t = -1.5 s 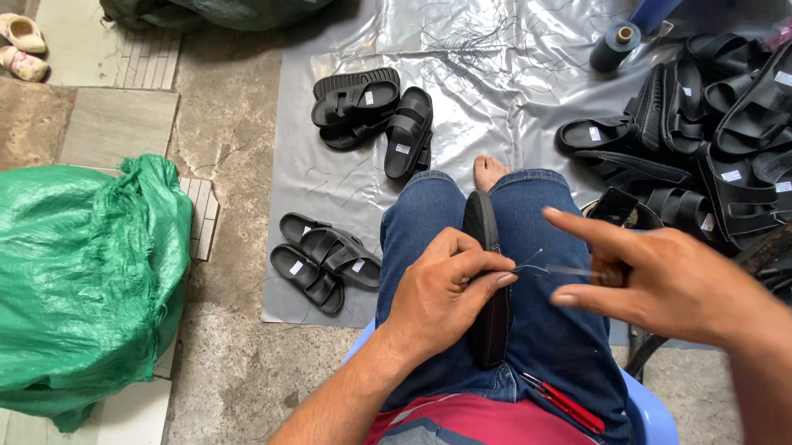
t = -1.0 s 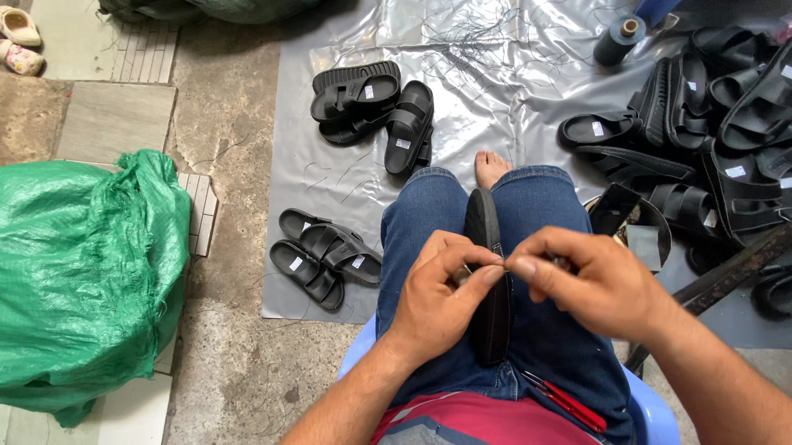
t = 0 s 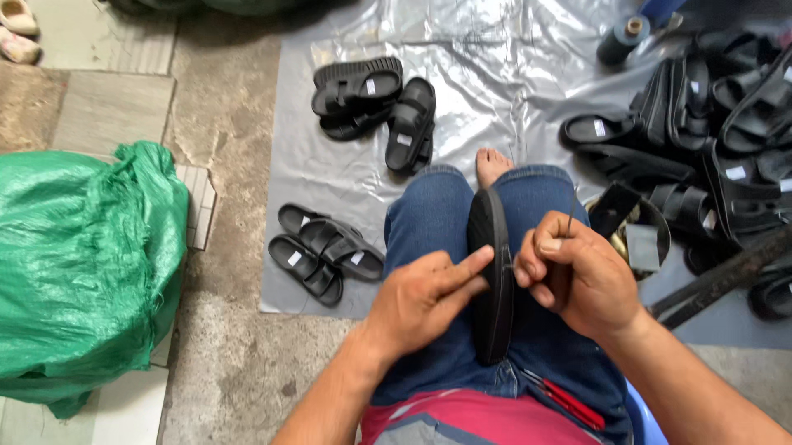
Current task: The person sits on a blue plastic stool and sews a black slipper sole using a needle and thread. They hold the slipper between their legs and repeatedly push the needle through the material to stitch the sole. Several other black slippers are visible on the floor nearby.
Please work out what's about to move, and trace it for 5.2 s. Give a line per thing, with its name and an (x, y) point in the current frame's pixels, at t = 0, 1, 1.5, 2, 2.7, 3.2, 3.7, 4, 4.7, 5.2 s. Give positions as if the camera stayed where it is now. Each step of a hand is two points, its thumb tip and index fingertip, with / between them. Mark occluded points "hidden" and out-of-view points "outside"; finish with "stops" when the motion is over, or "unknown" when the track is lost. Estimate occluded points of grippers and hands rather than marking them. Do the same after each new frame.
sewing awl with brown handle: (561, 253) hidden hidden (534, 254) (535, 258) (564, 263) (593, 268) (589, 266) (577, 260) (543, 279)
thin sewing thread: (511, 266) (502, 257) hidden hidden hidden hidden hidden (534, 261) (510, 267) (509, 273)
left hand: (480, 294)/(488, 254) (485, 283)/(486, 229) (501, 287)/(497, 231) (513, 281)/(502, 222) (489, 281)/(495, 271) (482, 279)/(494, 235) (494, 263)/(525, 228) (522, 284)/(519, 235) (488, 277)/(488, 268) (499, 298)/(500, 290)
right hand: (545, 245)/(552, 256) (559, 272)/(508, 257) (548, 278)/(522, 252) (536, 261)/(526, 248) (550, 276)/(522, 251) (542, 277)/(516, 250) (599, 281)/(547, 241) (617, 269)/(557, 222) (530, 266)/(545, 259) (521, 286)/(520, 265)

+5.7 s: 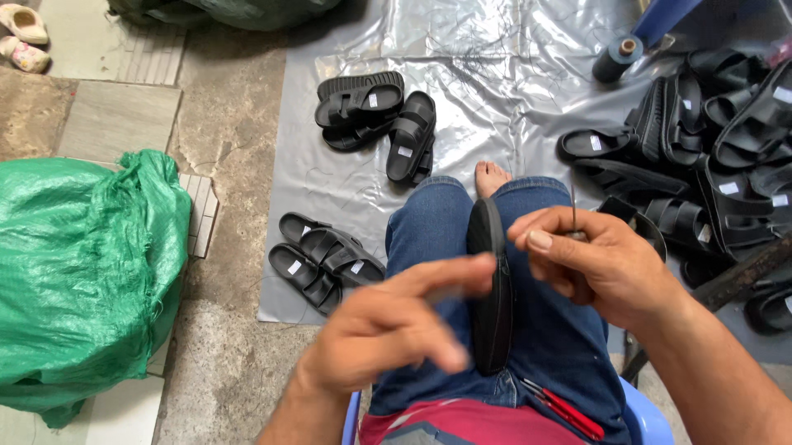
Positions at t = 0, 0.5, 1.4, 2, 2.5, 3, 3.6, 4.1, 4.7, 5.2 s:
black slipper: (490, 287) (490, 285) (489, 281) (488, 269) (489, 269) (490, 275) (491, 280) (494, 283) stops
sewing awl with brown handle: (575, 235) (588, 234) (556, 251) (536, 262) (530, 258) (532, 260) (552, 254) (570, 248) (578, 239) (573, 241)
thin sewing thread: (506, 257) (508, 265) hidden hidden (489, 268) (492, 262) (528, 258) (511, 259) (506, 264) (514, 263)
left hand: (441, 325)/(467, 345) (470, 284)/(486, 257) (495, 287)/(493, 233) (505, 287)/(500, 233) (468, 279)/(471, 273) (474, 267)/(474, 239) (521, 287)/(517, 230) (496, 252)/(500, 250) (458, 304)/(477, 318) (472, 275)/(489, 243)
right hand: (532, 239)/(527, 247) (549, 240)/(550, 258) (559, 270)/(517, 256) (549, 275)/(519, 258) (536, 269)/(522, 252) (536, 282)/(516, 256) (614, 270)/(558, 226) (525, 248)/(520, 259) (534, 252)/(540, 260) (542, 240)/(548, 254)

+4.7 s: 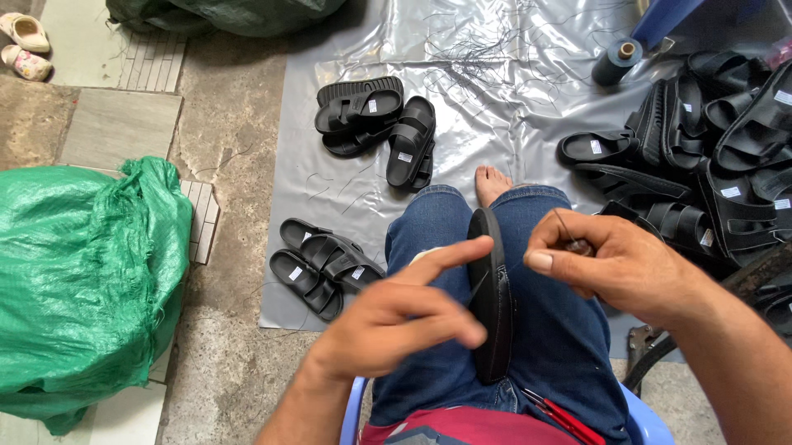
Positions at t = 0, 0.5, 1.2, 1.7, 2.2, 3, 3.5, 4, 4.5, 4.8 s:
sewing awl with brown handle: (575, 246) (570, 247) hidden hidden (531, 265) (528, 265) (533, 266) (539, 268) (544, 270) (549, 265)
thin sewing thread: (502, 273) (511, 270) (490, 269) (490, 269) (490, 269) (468, 283) (479, 259) (525, 254) (504, 266) (473, 270)
left hand: (453, 316)/(473, 329) (469, 282)/(486, 250) (490, 293)/(489, 232) (501, 291)/(498, 234) (502, 289)/(495, 234) (438, 303)/(444, 303) (473, 277)/(500, 237) (517, 270)/(520, 244) (493, 292)/(500, 268) (449, 299)/(465, 305)
right hand: (531, 258)/(537, 266) (539, 246)/(545, 260) (556, 272)/(509, 259) (559, 269)/(521, 256) (556, 276)/(515, 260) (537, 275)/(513, 257) (536, 280)/(511, 256) (591, 278)/(537, 223) (519, 271)/(522, 271) (521, 272)/(517, 265)

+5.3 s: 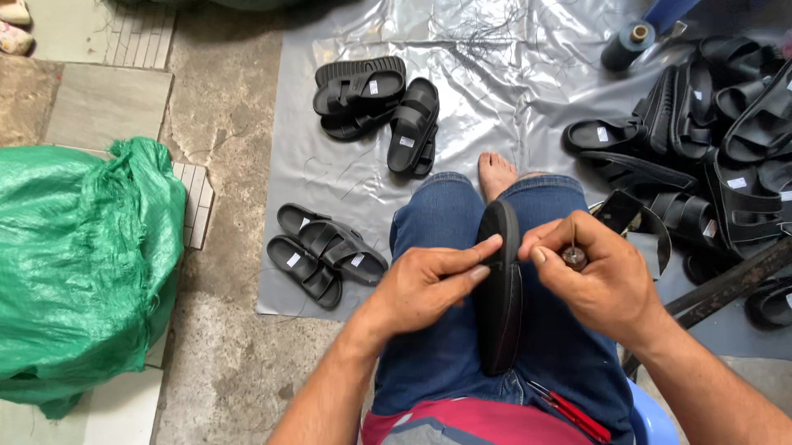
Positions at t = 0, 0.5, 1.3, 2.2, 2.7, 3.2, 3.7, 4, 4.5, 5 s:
sewing awl with brown handle: (574, 256) hidden hidden (542, 268) (543, 269) (568, 269) (624, 283) (571, 283) (558, 275) (567, 290)
thin sewing thread: (514, 260) (519, 258) (519, 258) (519, 258) (509, 264) (532, 265) (552, 274) (530, 269) (518, 260) (490, 278)
left hand: (483, 278)/(500, 244) (381, 222)/(381, 235) (508, 294)/(511, 233) (507, 287)/(503, 235) (488, 284)/(491, 270) (484, 279)/(519, 240) (531, 276)/(537, 267) (517, 267)/(520, 263) (481, 272)/(488, 250) (447, 279)/(461, 255)
right hand: (534, 256)/(543, 264) (585, 281)/(546, 234) (564, 288)/(535, 265) (548, 278)/(536, 261) (548, 288)/(529, 263) (605, 301)/(553, 259) (575, 308)/(561, 242) (549, 282)/(537, 270) (530, 276)/(527, 259) (531, 286)/(532, 285)

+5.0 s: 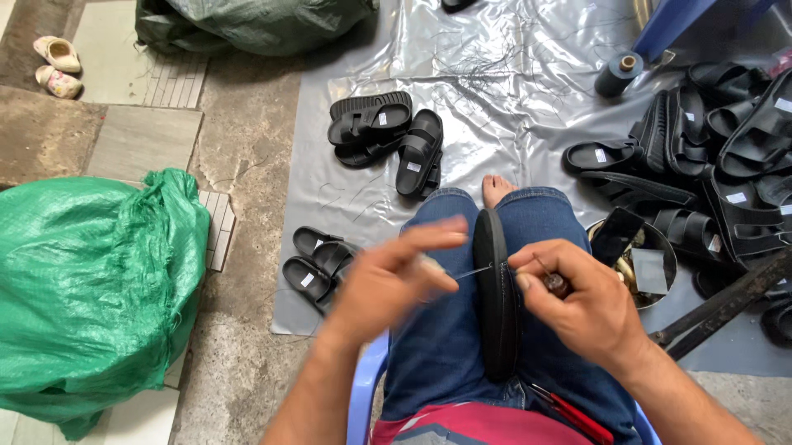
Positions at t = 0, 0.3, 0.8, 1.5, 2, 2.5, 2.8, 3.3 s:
sewing awl with brown handle: (554, 283) (553, 274) (604, 316) (645, 413) (584, 286) (574, 278) (565, 280) (664, 295)
red thread snips: (575, 415) (575, 415) (575, 415) (591, 395) (550, 273) (541, 266) (537, 266) (626, 272)
thin sewing thread: (480, 269) (509, 265) (510, 267) (506, 265) (503, 264) (498, 261) hidden hidden
left hand: (440, 267)/(453, 247) (481, 280)/(486, 253) (420, 277)/(433, 273) (514, 271)/(521, 256) (489, 263)/(490, 246) (493, 253)/(491, 236) (503, 257)/(502, 243) (506, 293)/(501, 249)
right hand: (522, 281)/(523, 280) (525, 263)/(526, 267) (555, 318)/(548, 308) (599, 413)/(594, 390) (549, 284)/(534, 264) (526, 271)/(519, 250) (519, 275)/(515, 254) (611, 288)/(605, 262)

